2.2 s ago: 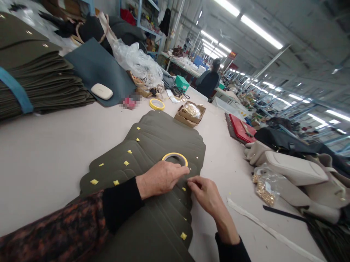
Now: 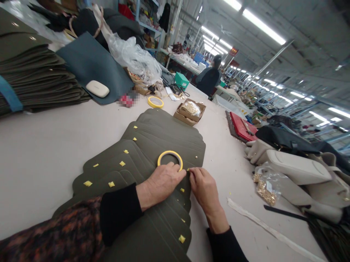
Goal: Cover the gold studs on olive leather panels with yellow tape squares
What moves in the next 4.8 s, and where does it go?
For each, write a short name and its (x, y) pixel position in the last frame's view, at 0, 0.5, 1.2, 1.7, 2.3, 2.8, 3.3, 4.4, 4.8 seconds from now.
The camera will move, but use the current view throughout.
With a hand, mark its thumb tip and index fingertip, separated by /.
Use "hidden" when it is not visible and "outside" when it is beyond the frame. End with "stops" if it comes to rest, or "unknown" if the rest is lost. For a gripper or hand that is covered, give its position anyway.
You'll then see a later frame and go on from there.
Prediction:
yellow tape roll: (170, 162) (170, 160) (178, 165) (180, 167) (174, 165) (173, 165) (175, 166) (176, 164) (175, 163)
yellow tape square: (189, 170) (186, 178) hidden hidden hidden hidden hidden hidden hidden
yellow tape square: hidden hidden hidden (198, 179) (191, 180) (191, 182) (190, 181) hidden hidden
left hand: (178, 176)/(179, 179) (178, 173)/(180, 176) (183, 179)/(188, 177) (188, 181)/(187, 184) (179, 181)/(182, 183) (179, 180)/(181, 183) (180, 181)/(184, 183) (186, 177)/(185, 180) (184, 178)/(183, 181)
right hand: (193, 174)/(189, 174) (191, 180)/(185, 184) (193, 182)/(187, 183) (199, 177)/(198, 179) (194, 181)/(190, 184) (196, 187)/(191, 187) (193, 185)/(190, 188) (195, 184)/(190, 182) (197, 171)/(196, 174)

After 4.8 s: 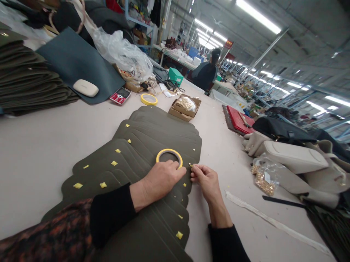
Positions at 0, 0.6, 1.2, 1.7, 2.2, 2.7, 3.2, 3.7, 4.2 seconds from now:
yellow tape roll: (170, 159) (168, 160) (167, 160) (177, 163) (177, 164) (176, 164) (178, 165) (187, 170) (188, 172)
yellow tape square: (190, 165) (188, 166) (190, 165) (185, 170) (183, 170) (189, 166) (203, 172) (217, 179) (231, 185)
left hand: (179, 174)/(179, 177) (176, 176)/(176, 177) (176, 174)/(176, 176) (180, 169)/(186, 163) (179, 169)/(184, 162) (178, 169)/(183, 160) (181, 171)/(185, 164) (185, 173)/(189, 179) (186, 175)/(192, 175)
right hand: (192, 166)/(192, 169) (189, 165)/(188, 170) (191, 162)/(192, 168) (186, 170)/(186, 175) (184, 170)/(183, 176) (193, 166)/(192, 169) (198, 177)/(201, 172) (221, 195)/(229, 180) (233, 190)/(237, 181)

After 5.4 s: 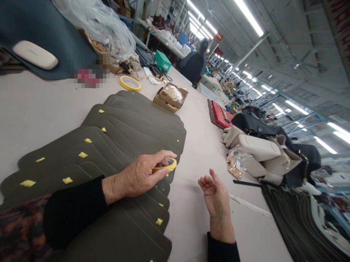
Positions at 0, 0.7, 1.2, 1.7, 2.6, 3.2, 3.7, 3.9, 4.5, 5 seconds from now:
yellow tape roll: (166, 165) (165, 166) (161, 161) (159, 158) (148, 149) (145, 149) (145, 147) (151, 147) (153, 151) (154, 152)
left hand: (166, 170)/(175, 158) (167, 172)/(175, 159) (167, 171)/(175, 161) (166, 170)/(174, 163) (156, 163)/(157, 166) (154, 164)/(155, 166) (150, 160)/(155, 163) (153, 160)/(158, 163) (160, 164)/(169, 154) (161, 163)/(162, 167)
right hand: (214, 174)/(210, 171) (201, 177)/(200, 172) (173, 177)/(168, 174) (175, 172)/(169, 173) (175, 156)/(174, 160) (175, 154)/(179, 149) (172, 156)/(171, 158) (170, 167)/(167, 171) (168, 166)/(163, 167) (171, 161)/(170, 164)

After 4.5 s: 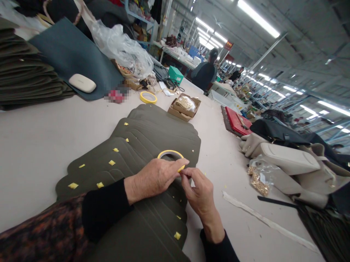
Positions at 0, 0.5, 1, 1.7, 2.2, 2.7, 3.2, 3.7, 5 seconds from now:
left hand: (178, 174)/(187, 164) (180, 172)/(180, 177) (174, 178)/(173, 181) (172, 177)/(173, 180) (177, 172)/(178, 175) (180, 172)/(191, 160) (178, 174)/(181, 176) (181, 175)/(180, 178) (176, 169)/(177, 171)
right hand: (186, 176)/(180, 176) (188, 171)/(187, 174) (190, 169)/(189, 172) (192, 172)/(187, 172) (191, 178)/(188, 185) (188, 176)/(182, 172) (188, 178)/(183, 178) (194, 163)/(194, 166) (191, 163)/(188, 165)

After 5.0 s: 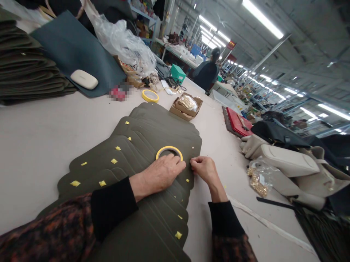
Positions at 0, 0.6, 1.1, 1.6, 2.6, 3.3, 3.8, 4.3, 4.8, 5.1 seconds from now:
yellow tape roll: (169, 156) (174, 159) hidden hidden (169, 150) (169, 152) (169, 152) (180, 153) stops
yellow tape square: hidden hidden hidden (195, 166) (186, 174) (185, 174) (185, 174) (185, 179) stops
left hand: (178, 170)/(179, 172) (183, 171)/(192, 158) unknown
right hand: (193, 164)/(189, 166) (191, 173)/(187, 168) (188, 175)/(183, 173) (198, 163)/(195, 164) (189, 173)/(187, 176) (190, 176)/(185, 179) (187, 175)/(184, 179) (198, 168)/(193, 162) (194, 166)/(188, 167) (192, 161)/(190, 164)

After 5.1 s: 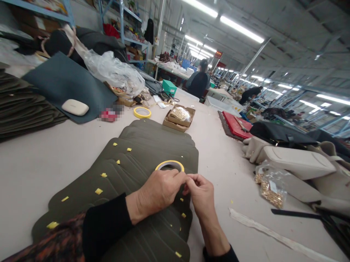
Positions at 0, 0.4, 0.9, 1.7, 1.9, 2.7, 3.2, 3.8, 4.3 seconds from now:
yellow tape roll: (170, 170) (166, 166) (163, 167) (162, 160) (164, 166) (159, 163) (153, 162) (145, 168) (143, 171)
fanned olive leather panels: (131, 196) (131, 196) (131, 196) (133, 204) (132, 203) (132, 203) (132, 203) (127, 209) (123, 212)
yellow tape square: hidden (187, 177) (186, 179) (180, 196) (179, 197) (179, 197) (179, 197) hidden hidden
left hand: (180, 182)/(180, 186) (173, 182)/(174, 184) (171, 183)/(173, 185) (171, 171)/(173, 173) (175, 177)/(183, 167) (168, 174)/(170, 178) (159, 176)/(161, 178) (151, 182)/(155, 184) (151, 187)/(153, 190)
right hand: (187, 177)/(186, 181) (189, 176)/(188, 179) (192, 178)/(190, 174) (184, 194)/(181, 200) (184, 179)/(181, 173) (178, 171)/(177, 174) (174, 174)/(172, 178) (176, 174)/(177, 173) (178, 171)/(176, 172)

